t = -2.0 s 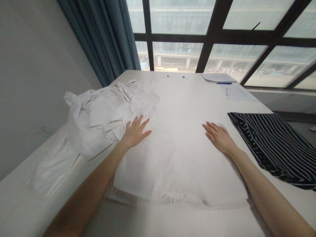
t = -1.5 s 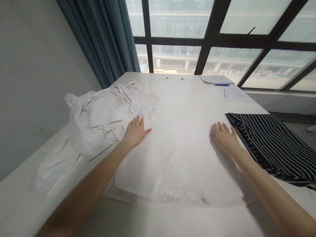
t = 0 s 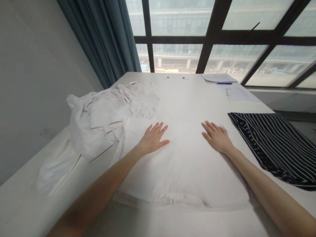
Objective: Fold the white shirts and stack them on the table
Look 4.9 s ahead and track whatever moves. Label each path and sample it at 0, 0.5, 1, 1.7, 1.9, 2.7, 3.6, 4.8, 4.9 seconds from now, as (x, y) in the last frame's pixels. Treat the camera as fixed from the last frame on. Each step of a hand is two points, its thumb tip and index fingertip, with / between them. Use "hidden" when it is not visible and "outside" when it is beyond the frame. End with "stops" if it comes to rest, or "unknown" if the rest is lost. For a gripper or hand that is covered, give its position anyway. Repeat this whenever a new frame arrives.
white shirt: (178, 161) (188, 161) stops
left hand: (169, 141)/(167, 127) (177, 138)/(175, 126) (173, 135)/(174, 126) (161, 127)/(159, 119) (176, 138)/(174, 127) (179, 142)/(177, 130) (177, 140)/(178, 130) (126, 167)/(127, 155) (128, 168)/(126, 155)
right hand: (204, 133)/(203, 124) (212, 131)/(210, 124) (193, 134)/(189, 128) (204, 130)/(204, 123) (192, 135)/(189, 127) unknown

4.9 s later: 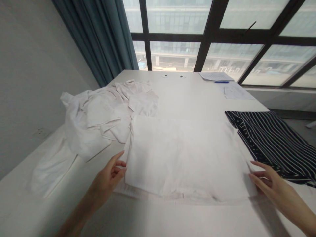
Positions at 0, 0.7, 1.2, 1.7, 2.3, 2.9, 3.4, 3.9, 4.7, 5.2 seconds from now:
left hand: (126, 167)/(124, 154) (130, 172)/(131, 155) (154, 147)/(159, 140) (175, 131)/(174, 121) (145, 123)/(144, 115) (137, 119)/(133, 115) (135, 118)/(135, 119) (134, 119)/(135, 119) (133, 117)/(133, 118) (130, 120)/(131, 116)

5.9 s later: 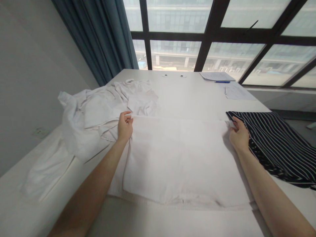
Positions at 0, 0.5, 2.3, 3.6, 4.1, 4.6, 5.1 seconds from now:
white shirt: (183, 161) (182, 161) (189, 163) (190, 153) (185, 153) stops
left hand: (133, 120)/(131, 113) (154, 129)/(157, 122) (153, 126)/(164, 131) (151, 140)/(150, 135) (148, 157)/(146, 156) (148, 151)/(145, 152) (154, 166)/(152, 161)
right hand: (231, 128)/(233, 118) (204, 132)/(200, 124) (213, 129)/(207, 122) (202, 179)/(181, 165) (210, 170)/(201, 168) (213, 188)/(202, 186) (215, 178)/(210, 179)

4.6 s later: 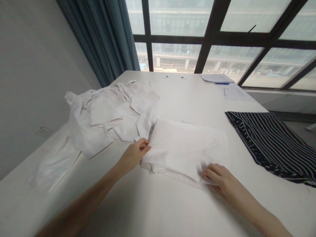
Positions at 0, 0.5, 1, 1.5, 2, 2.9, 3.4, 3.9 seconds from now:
white shirt: (187, 150) (188, 150) (188, 151) (189, 155) (188, 157) (188, 157) (191, 160) (192, 158)
left hand: (151, 147)/(148, 148) (156, 160)/(155, 156) (158, 164)/(157, 167) (153, 169)/(154, 175) (150, 175)/(148, 177) (161, 141)/(160, 134) (160, 135)/(159, 131) (161, 133)/(162, 131)
right hand: (212, 182)/(201, 180) (213, 172)/(209, 174) (216, 183)/(214, 188) (226, 197)/(222, 202) (226, 191)/(228, 199) (174, 185)/(160, 175) (187, 196)/(172, 190) (154, 179)/(151, 177)

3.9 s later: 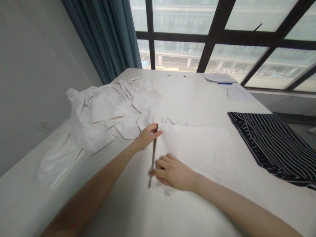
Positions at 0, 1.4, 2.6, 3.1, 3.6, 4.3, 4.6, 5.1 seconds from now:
white shirt: (194, 158) (195, 159) (195, 166) (188, 167) (188, 178) (191, 175) (192, 174) (193, 170)
left hand: (162, 132)/(164, 130) (161, 130)/(158, 133) (171, 135)/(168, 135) (162, 136)/(161, 134) (173, 146)/(166, 141) (167, 134)/(160, 140) (164, 131)/(159, 137) (158, 124)/(163, 127)
right hand: (156, 178)/(152, 176) (160, 205)/(154, 196) (188, 143)/(193, 136) (199, 139)/(202, 134) (181, 151)/(185, 143) (181, 145)/(190, 142) (182, 144)/(191, 141) (186, 140)/(193, 140)

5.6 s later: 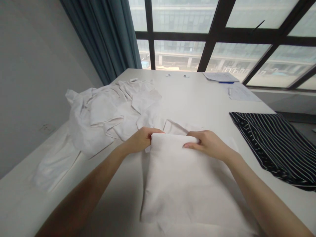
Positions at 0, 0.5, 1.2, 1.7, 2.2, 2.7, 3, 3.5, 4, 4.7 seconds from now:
white shirt: (194, 178) (193, 177) (192, 182) (192, 182) (191, 182) (187, 186) (183, 186) (175, 174) (175, 168) (173, 167)
left hand: (156, 140)/(167, 140) (156, 140)/(159, 144) (158, 140)/(161, 144) (154, 139)/(160, 143) (163, 140)/(158, 145) (158, 149)/(153, 147) (170, 149)/(160, 145) (162, 133)/(150, 140) (155, 127)/(149, 132) (167, 143)/(169, 131)
right hand: (183, 145)/(187, 142) (181, 145)/(188, 142) (179, 148)/(186, 142) (178, 149)/(186, 143) (182, 148)/(189, 144) (195, 148)/(199, 144) (188, 148)/(198, 147) (194, 138)/(200, 138) (196, 133)/(196, 128) (174, 149)/(171, 135)

